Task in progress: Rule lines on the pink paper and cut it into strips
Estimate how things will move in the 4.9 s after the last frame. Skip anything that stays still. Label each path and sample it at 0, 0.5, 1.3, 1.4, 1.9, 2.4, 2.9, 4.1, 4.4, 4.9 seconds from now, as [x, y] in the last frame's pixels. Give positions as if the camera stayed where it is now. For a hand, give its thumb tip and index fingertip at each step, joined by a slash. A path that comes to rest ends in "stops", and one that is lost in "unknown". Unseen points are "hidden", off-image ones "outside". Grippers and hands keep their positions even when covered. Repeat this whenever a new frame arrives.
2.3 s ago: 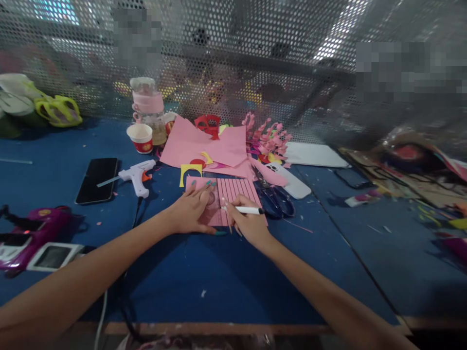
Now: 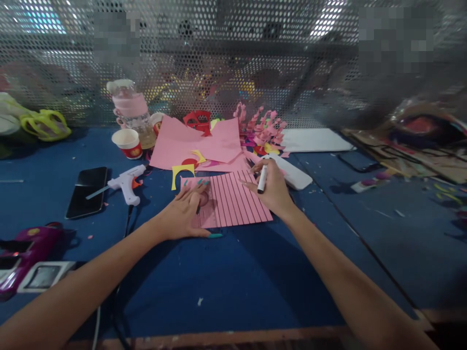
white marker with black end: [263, 178] [260, 179] [261, 179] [261, 180] [262, 179] [261, 180] [278, 175] [226, 172] [243, 169] [278, 153]
left hand: [214, 238]/[211, 194] [214, 240]/[211, 197] [215, 239]/[209, 204] [215, 238]/[208, 206] [215, 238]/[208, 205] [215, 239]/[209, 204] [215, 239]/[209, 203] [215, 240]/[207, 206] [216, 240]/[208, 207] [213, 238]/[212, 194]
right hand: [241, 179]/[256, 170] [240, 178]/[253, 173] [242, 180]/[253, 173] [243, 179]/[254, 173] [244, 180]/[254, 173] [244, 179]/[254, 173] [264, 164]/[269, 165] [207, 165]/[217, 175] [228, 153]/[233, 169] [268, 134]/[270, 149]

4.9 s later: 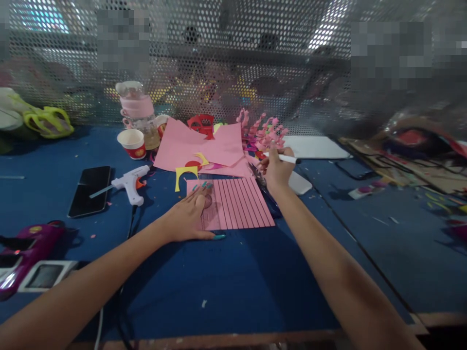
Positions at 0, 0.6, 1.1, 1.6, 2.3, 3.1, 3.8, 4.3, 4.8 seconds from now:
white marker with black end: [281, 157] [267, 165] [267, 166] [268, 166] [268, 165] [243, 168] [233, 172] [235, 171] [242, 167]
right hand: [272, 139]/[273, 154] [254, 151]/[257, 159] [252, 152]/[256, 161] [253, 149]/[254, 160] [254, 149]/[254, 161] [226, 159]/[230, 169] [216, 166]/[224, 175] [217, 164]/[226, 175] [226, 155]/[231, 170]

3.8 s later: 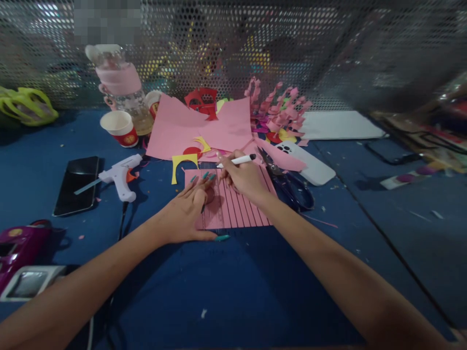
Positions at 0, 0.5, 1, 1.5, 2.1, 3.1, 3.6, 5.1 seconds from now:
white marker with black end: [237, 160] [239, 159] [249, 154] [259, 148] [260, 147] [259, 148] [252, 150] [237, 159]
right hand: [216, 153]/[227, 164] [218, 151]/[229, 164] [229, 139]/[235, 157] [245, 131]/[247, 151] [245, 130]/[248, 150] [244, 133]/[247, 152] [234, 140]/[243, 156] [220, 151]/[226, 163]

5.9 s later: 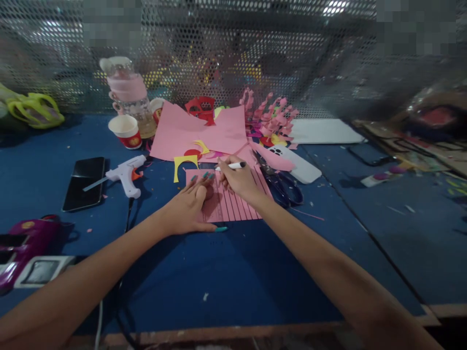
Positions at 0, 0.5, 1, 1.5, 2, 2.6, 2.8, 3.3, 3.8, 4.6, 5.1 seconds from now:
white marker with black end: [231, 166] [239, 187] [247, 216] [249, 227] [262, 166] [270, 169] stops
left hand: [221, 233]/[211, 198] [219, 234]/[211, 196] [219, 235]/[213, 193] [218, 235]/[213, 195] [217, 236]/[213, 192] [217, 234]/[213, 190] [217, 236]/[213, 188] [218, 231]/[215, 183] [218, 231]/[214, 188] [217, 229]/[215, 183] [217, 230]/[216, 184]
right hand: [214, 157]/[223, 169] [217, 178]/[229, 191] [219, 207]/[236, 220] [224, 217]/[239, 233] [251, 161]/[251, 165] [250, 167]/[260, 163] [249, 169]/[261, 163] [252, 168]/[267, 163] stops

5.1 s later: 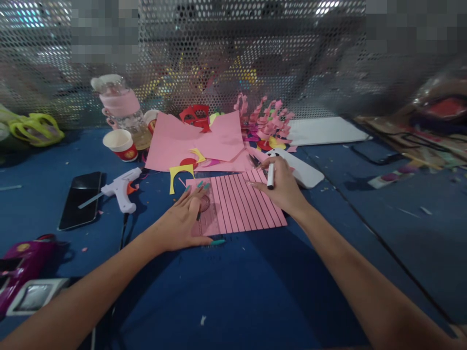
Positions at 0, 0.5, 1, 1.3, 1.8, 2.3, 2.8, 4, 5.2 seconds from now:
white marker with black end: [271, 175] [271, 175] [272, 175] [272, 174] [272, 174] [272, 175] [282, 171] [223, 175] [248, 244]
left hand: [216, 244]/[213, 194] [217, 243]/[213, 195] [217, 242]/[214, 192] [216, 243]/[213, 192] [216, 243]/[213, 191] [216, 243]/[212, 193] [216, 244]/[212, 199] [217, 245]/[207, 210] [215, 246]/[213, 199]
right hand: [249, 178]/[264, 170] [250, 177]/[263, 169] [250, 179]/[264, 169] [249, 179]/[265, 169] [251, 177]/[265, 169] [251, 178]/[265, 169] [260, 165]/[274, 165] [207, 168]/[217, 178] [216, 230]/[238, 243]

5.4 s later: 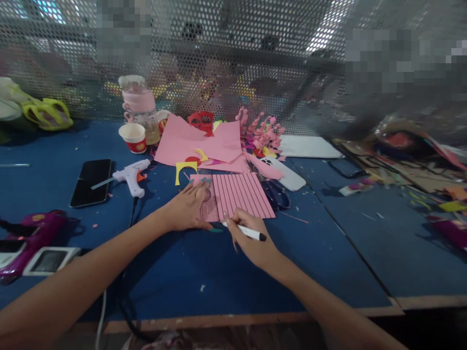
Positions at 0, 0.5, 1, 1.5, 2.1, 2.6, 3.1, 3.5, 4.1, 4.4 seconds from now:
white marker with black end: [246, 230] [261, 182] [268, 177] [269, 176] [273, 176] stops
right hand: [222, 217]/[236, 232] [246, 174]/[245, 178] [250, 174]/[256, 170] [249, 176]/[258, 166] [251, 176]/[264, 167] stops

